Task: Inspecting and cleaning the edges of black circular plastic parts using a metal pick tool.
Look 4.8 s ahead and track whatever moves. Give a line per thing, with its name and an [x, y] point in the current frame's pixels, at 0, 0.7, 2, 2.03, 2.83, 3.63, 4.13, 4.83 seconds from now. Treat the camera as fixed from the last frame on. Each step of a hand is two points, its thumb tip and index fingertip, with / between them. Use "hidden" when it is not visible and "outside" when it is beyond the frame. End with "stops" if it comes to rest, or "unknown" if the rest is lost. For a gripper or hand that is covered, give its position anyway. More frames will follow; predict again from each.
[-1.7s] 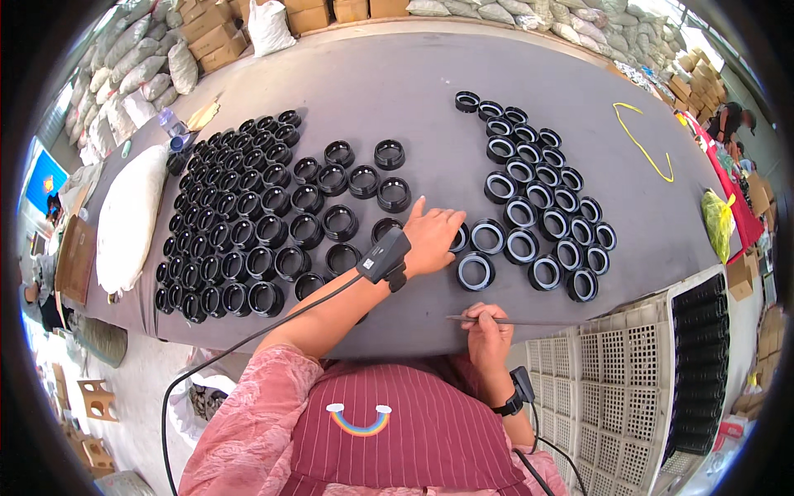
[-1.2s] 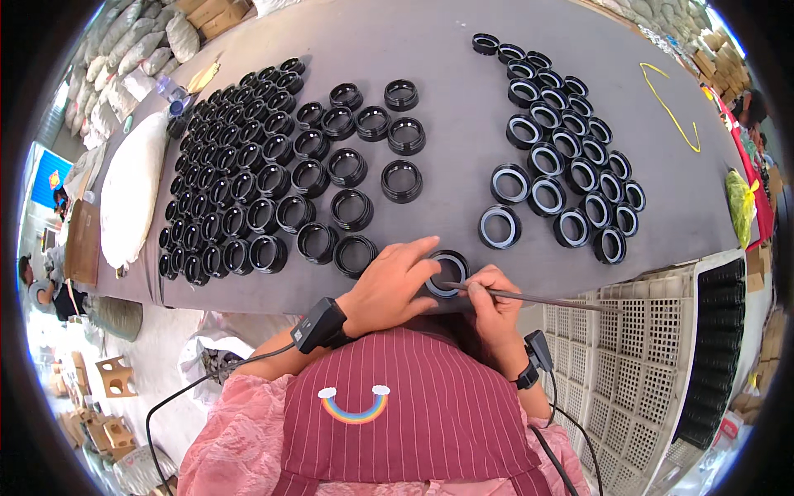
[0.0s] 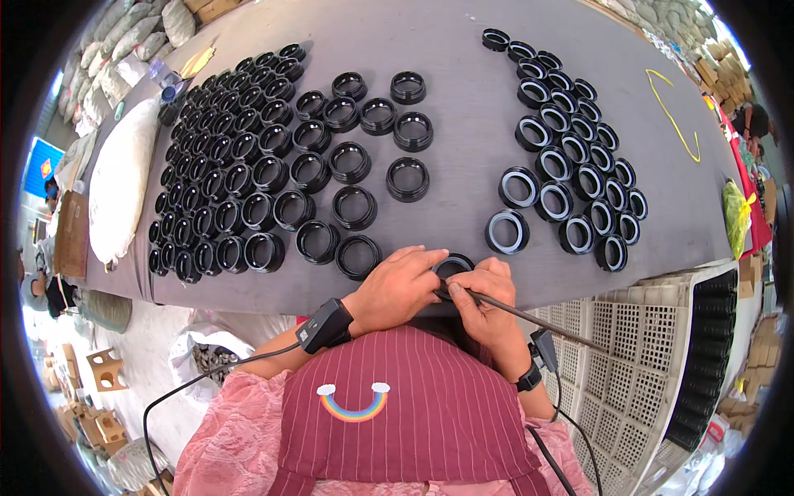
long metal pick tool: [527, 317] [530, 284] [535, 299] [535, 300] [530, 322] [549, 287] [557, 289] [546, 313]
black plastic ring with pale liner: [454, 275] [430, 237] [397, 200] stops
black plastic ring with pale liner: [506, 231] [506, 231] [470, 269] [470, 269] [468, 267] [469, 194] [448, 151] [448, 151]
black plastic ring with pale liner: [519, 187] [519, 187] [519, 187] [519, 187] [519, 187] [519, 187] [521, 187] [471, 282]
left hand: [434, 301]/[433, 283] [437, 249]/[422, 216] [448, 294]/[449, 280] [448, 295]/[449, 280] [450, 294]/[453, 279] [460, 215]/[472, 193] [510, 207]/[522, 160] [444, 307]/[455, 284]
right hand: [455, 285]/[455, 282] [518, 277]/[511, 280] [480, 282]/[478, 289] [480, 282]/[479, 289] [469, 278]/[471, 275] [527, 273]/[520, 277] [515, 274]/[509, 280] [486, 295]/[487, 299]

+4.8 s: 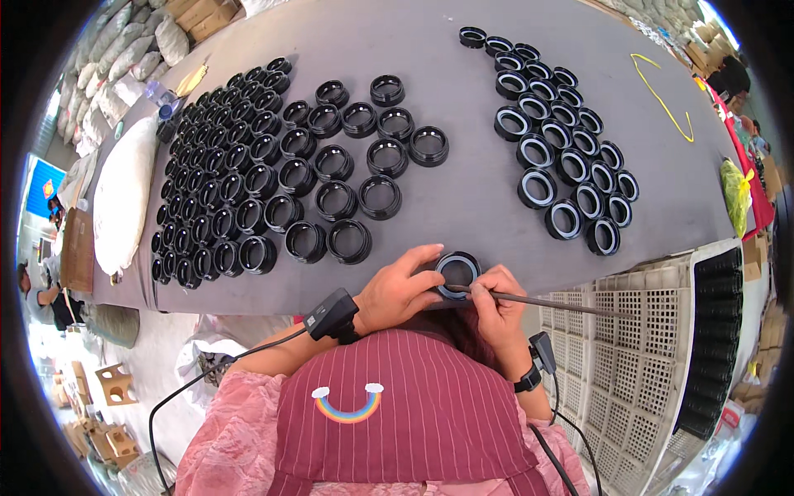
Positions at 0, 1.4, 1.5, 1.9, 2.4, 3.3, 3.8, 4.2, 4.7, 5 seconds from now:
long metal pick tool: [536, 301] [535, 269] [513, 265] [529, 271] [532, 269] [502, 283] [533, 286] stops
black plastic ring with pale liner: [457, 274] [452, 272] [438, 265] [435, 236] [432, 203] stops
black plastic ring: [331, 94] [331, 94] [331, 94] [331, 94] [328, 94] [330, 64] [323, 55] stops
black plastic ring: [296, 113] [296, 113] [296, 113] [296, 113] [295, 113] [302, 69] [296, 61] stops
black plastic ring: [387, 91] [387, 91] [387, 91] [387, 91] [387, 91] [387, 91] [388, 90] [388, 97] [345, 84] [327, 80]
black plastic ring: [359, 119] [359, 119] [359, 119] [359, 119] [359, 119] [359, 119] [358, 122] [365, 123] [335, 103] [319, 92]
left hand: [433, 302]/[442, 277] [444, 294]/[446, 243] [447, 286]/[440, 237] [463, 227]/[455, 196] [334, 111]/[333, 105] [337, 69]/[324, 69] [377, 118]/[407, 91] [377, 116]/[410, 94] [337, 79]/[333, 72] [319, 74]/[309, 68]
right hand: [473, 287]/[475, 291] [465, 276]/[467, 278] [481, 263]/[477, 268] [516, 258]/[512, 262] [503, 260]/[501, 265] [497, 280]/[495, 284] [495, 278]/[496, 280] [491, 275]/[486, 280] [489, 279]/[487, 280] [488, 280]/[487, 283]

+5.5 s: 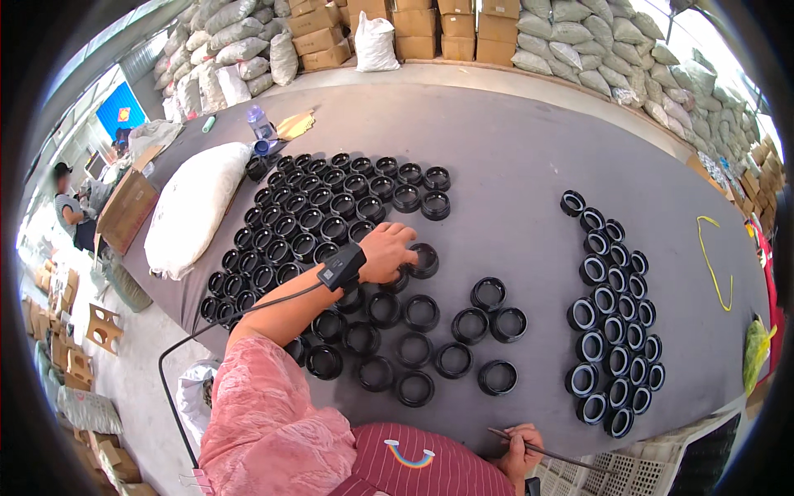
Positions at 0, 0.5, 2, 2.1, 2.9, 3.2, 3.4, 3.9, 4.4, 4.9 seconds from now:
black plastic ring with pale liner: [507, 325] [507, 325] [421, 258] stops
black plastic ring: [422, 259] [427, 228] stops
black plastic ring: [393, 277] hidden [396, 218] stops
black plastic ring: [421, 312] [421, 312] [421, 312] [421, 312] [419, 288] stops
black plastic ring: [413, 350] [413, 350] [413, 350] [413, 350] [413, 350] [413, 350] [413, 350] [412, 331] [410, 323] [410, 323]
black plastic ring: [414, 388] [414, 388] [414, 388] [414, 388] [414, 388] [414, 388] [414, 388] [414, 388] [417, 388] [399, 356]
black plastic ring: [375, 373] [375, 373] [375, 373] [375, 373] [375, 373] [375, 373] [375, 373] [375, 373] [366, 362] [357, 350]
left hand: [394, 272]/[413, 260] [417, 224]/[402, 222] [418, 259]/[401, 245] [421, 267]/[402, 253] [412, 275]/[401, 261] [404, 321]/[389, 291] [410, 333]/[392, 287] [400, 319]/[397, 308] [418, 394]/[415, 362] [398, 378]/[392, 367]

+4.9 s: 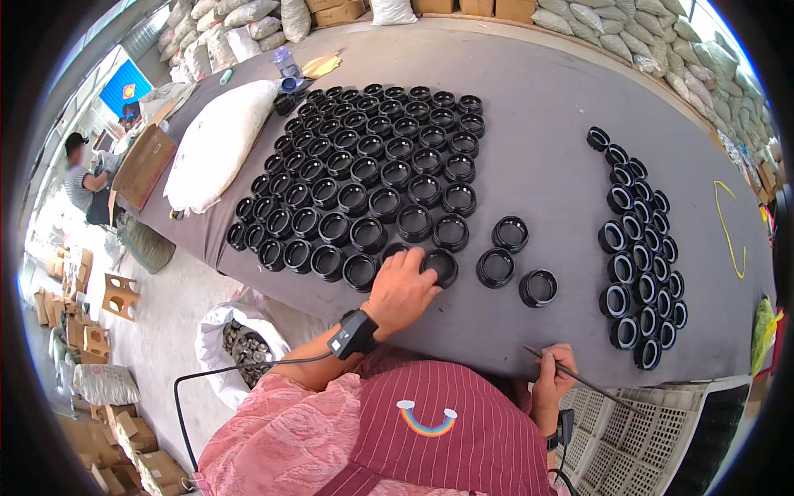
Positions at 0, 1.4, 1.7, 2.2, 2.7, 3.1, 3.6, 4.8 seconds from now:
long metal pick tool: [578, 378] [578, 378] [577, 377] [583, 375] [580, 375] [586, 395] [589, 398] [570, 391]
black plastic ring: [510, 233] [435, 308] [429, 303] [433, 297] [425, 298] stops
left hand: [436, 292]/[430, 280] [424, 299]/[416, 285] [424, 298]/[410, 274] [448, 311]/[453, 276] [395, 346]/[398, 321] [370, 349]/[372, 335] [339, 372]/[337, 368] [380, 429]/[381, 430]
right hand: [546, 354]/[544, 359] [544, 353]/[543, 359] [544, 352]/[542, 357] [547, 350]/[545, 358] [556, 349]/[552, 348] [574, 350]/[571, 344] [581, 359]/[576, 351] [571, 352]/[573, 341]

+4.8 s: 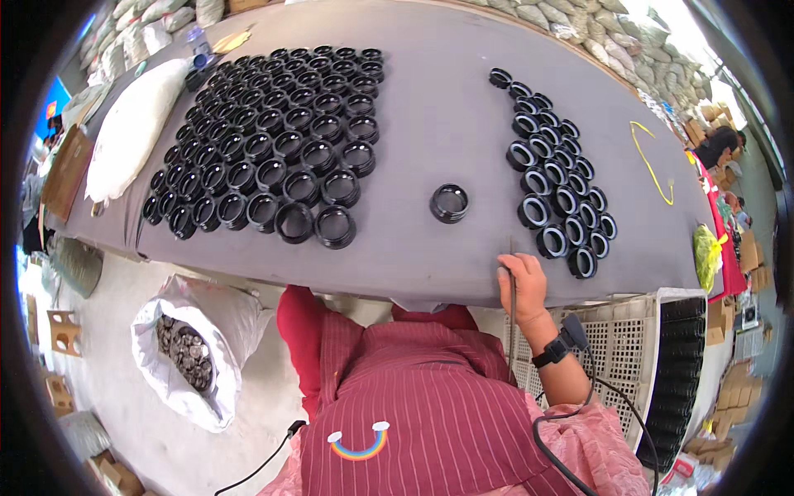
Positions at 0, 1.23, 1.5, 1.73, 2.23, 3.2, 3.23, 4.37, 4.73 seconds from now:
long metal pick tool: [512, 310] [506, 306] [504, 305] [507, 304] [571, 311] [562, 296] [561, 294] [580, 304] [540, 290]
black plastic ring with pale liner: [552, 242] [552, 242] [552, 242] [552, 242] [552, 242] [552, 242] [552, 242] [553, 241] [482, 260]
left hand: [331, 400]/[332, 402] [285, 372]/[290, 375] [341, 343]/[338, 343] [383, 359]/[377, 353] [393, 378]/[388, 375] [393, 326]/[396, 327] [386, 331]/[392, 328] [521, 259]/[532, 223] [481, 282]/[487, 234]
right hand: [503, 269]/[503, 258] [504, 262]/[504, 255] [507, 262]/[506, 255] [508, 259]/[507, 253] [528, 287]/[521, 283] [523, 272]/[513, 268] [523, 272]/[513, 268] [559, 262]/[561, 253] [494, 274]/[489, 271]

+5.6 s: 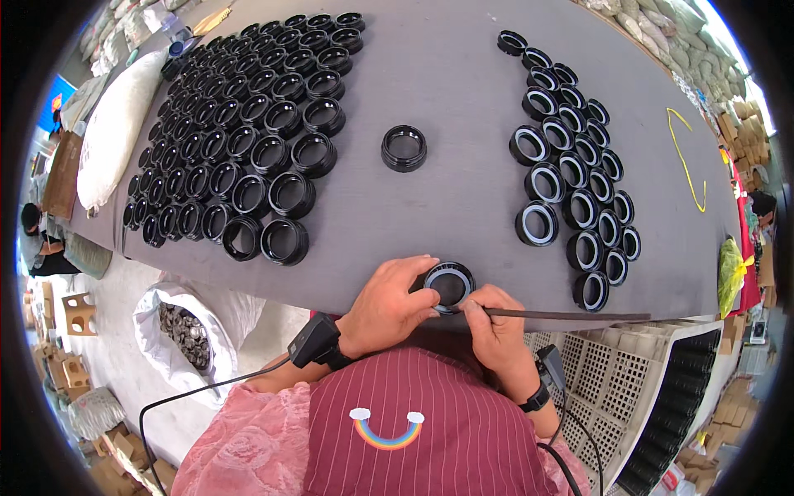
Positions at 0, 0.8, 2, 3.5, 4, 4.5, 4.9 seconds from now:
long metal pick tool: [546, 315] [538, 291] [566, 322] [559, 319] [559, 289] [603, 302] [578, 316]
black plastic ring with pale liner: [448, 286] [446, 285] [391, 195] stops
black plastic ring with pale liner: [537, 223] [537, 223] [539, 227] [474, 296] stops
left hand: [430, 315]/[433, 300] [436, 312]/[436, 265] [531, 251]/[533, 202] [454, 320]/[456, 298] stops
right hand: [467, 303]/[467, 306] [458, 295]/[457, 299] [539, 308]/[525, 308] [481, 303]/[480, 305] [495, 298]/[497, 302] [512, 289]/[514, 297] [501, 285]/[507, 289]

